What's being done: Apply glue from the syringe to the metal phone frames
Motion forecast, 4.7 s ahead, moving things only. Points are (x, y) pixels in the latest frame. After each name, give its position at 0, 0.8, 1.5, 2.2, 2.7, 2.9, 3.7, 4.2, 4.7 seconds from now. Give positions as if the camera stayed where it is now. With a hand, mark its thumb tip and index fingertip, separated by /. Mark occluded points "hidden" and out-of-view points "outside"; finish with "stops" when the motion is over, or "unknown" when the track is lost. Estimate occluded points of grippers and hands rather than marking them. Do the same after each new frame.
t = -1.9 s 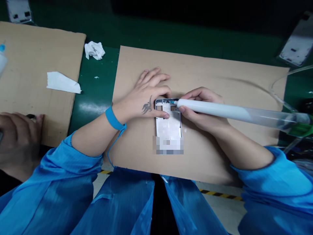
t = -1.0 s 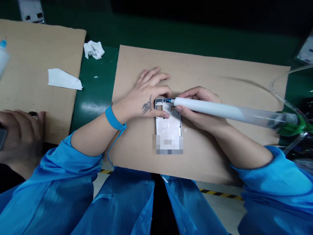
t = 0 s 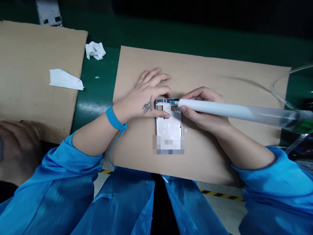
white glue syringe with green cap: (243, 113) (236, 113) (213, 131) (152, 66) (110, 37) (128, 36) (200, 122) (260, 103) (242, 118)
silver metal phone frame: (169, 126) (169, 126) (164, 117) (287, 19) stops
silver metal phone frame: (49, 12) (49, 12) (49, 12) (49, 12) outside (90, 10) (193, 129) (183, 132) (172, 127)
left hand: (172, 121)/(168, 100) (172, 120)/(169, 99) (151, 76)/(156, 63) (162, 103)/(161, 75) unknown
right hand: (176, 106)/(182, 101) (171, 109)/(178, 103) (177, 117)/(181, 93) (136, 53)/(131, 34) (100, 31)/(105, 4) (120, 32)/outside (178, 113)/(179, 93) (248, 79)/(212, 63) (179, 111)/(186, 100)

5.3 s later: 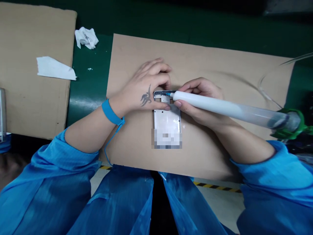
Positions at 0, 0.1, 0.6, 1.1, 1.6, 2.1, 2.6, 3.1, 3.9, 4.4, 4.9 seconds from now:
white glue syringe with green cap: (232, 110) (232, 109) (232, 110) (232, 109) (232, 109) (233, 107) (234, 106) (235, 106) (235, 104) (235, 105) (246, 106)
right hand: (173, 103)/(179, 94) (172, 103)/(179, 93) (172, 103)/(179, 93) (173, 103)/(178, 95) (172, 104)/(178, 96) (173, 102)/(181, 95) (174, 101)/(182, 95) (174, 101)/(183, 95) (172, 101)/(181, 93) (171, 102)/(181, 93) (193, 98)/(196, 94)

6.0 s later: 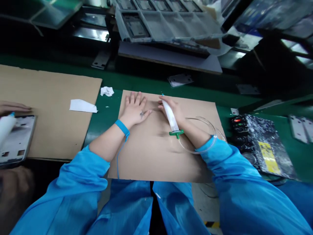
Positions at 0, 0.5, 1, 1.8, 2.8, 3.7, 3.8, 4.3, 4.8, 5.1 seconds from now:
white glue syringe with green cap: (170, 116) (115, 89) (120, 83) (174, 126) (198, 122) (194, 123) (194, 123) (194, 123) (196, 122) (197, 123)
silver metal phone frame: (101, 59) (101, 59) (118, 72) (162, 123) (162, 134) stops
left hand: (152, 111)/(146, 97) (155, 115)/(155, 107) unknown
right hand: (159, 108)/(158, 99) (108, 82)/(104, 72) (119, 80)/(123, 70) (169, 126)/(166, 112) (168, 121)/(169, 118) (163, 124)/(166, 119) stops

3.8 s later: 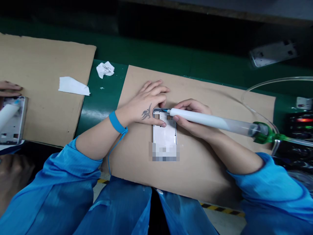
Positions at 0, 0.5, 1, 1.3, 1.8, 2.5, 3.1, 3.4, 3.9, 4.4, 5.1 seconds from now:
white glue syringe with green cap: (218, 123) (217, 122) (222, 122) (223, 123) (223, 122) (228, 121) (228, 120) (227, 119) (226, 119) (222, 122) (225, 120)

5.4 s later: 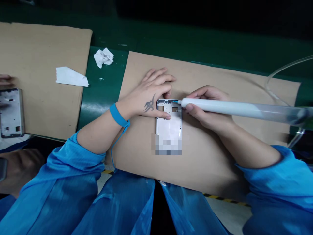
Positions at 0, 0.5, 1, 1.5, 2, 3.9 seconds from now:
white glue syringe with green cap: (243, 110) (205, 134) (195, 119) (185, 113) (186, 110) (104, 28)
silver metal phone frame: (169, 127) (167, 122) outside stops
silver metal phone frame: hidden outside outside outside outside (94, 24)
left hand: (175, 121)/(168, 100) (160, 81)/(153, 59) (161, 82)/(148, 57) (160, 95)/(154, 84) (172, 153)/(172, 146) unknown
right hand: (181, 104)/(188, 101) (174, 123)/(172, 104) (171, 111)/(167, 92) (175, 98)/(175, 82) (174, 98)/(176, 79) (92, 32)/(91, 2)

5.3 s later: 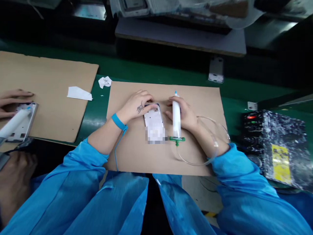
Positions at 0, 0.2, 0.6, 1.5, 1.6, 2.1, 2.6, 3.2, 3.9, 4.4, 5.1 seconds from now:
white glue syringe with green cap: (177, 118) (186, 116) (197, 117) (192, 119) (192, 119) (193, 119) (195, 119) (198, 118) stops
silver metal phone frame: (155, 123) (154, 119) (156, 128) (158, 129) stops
left hand: (159, 109)/(154, 102) (158, 118)/(154, 100) (159, 120)/(155, 108) (162, 125)/(158, 111) stops
right hand: (165, 112)/(167, 99) (171, 109)/(173, 94) (170, 112)/(168, 110) (160, 115)/(165, 111) (160, 115)/(165, 111) (160, 115)/(165, 112) (160, 116)/(165, 113) (161, 115)/(166, 113) (164, 114)/(169, 113) stops

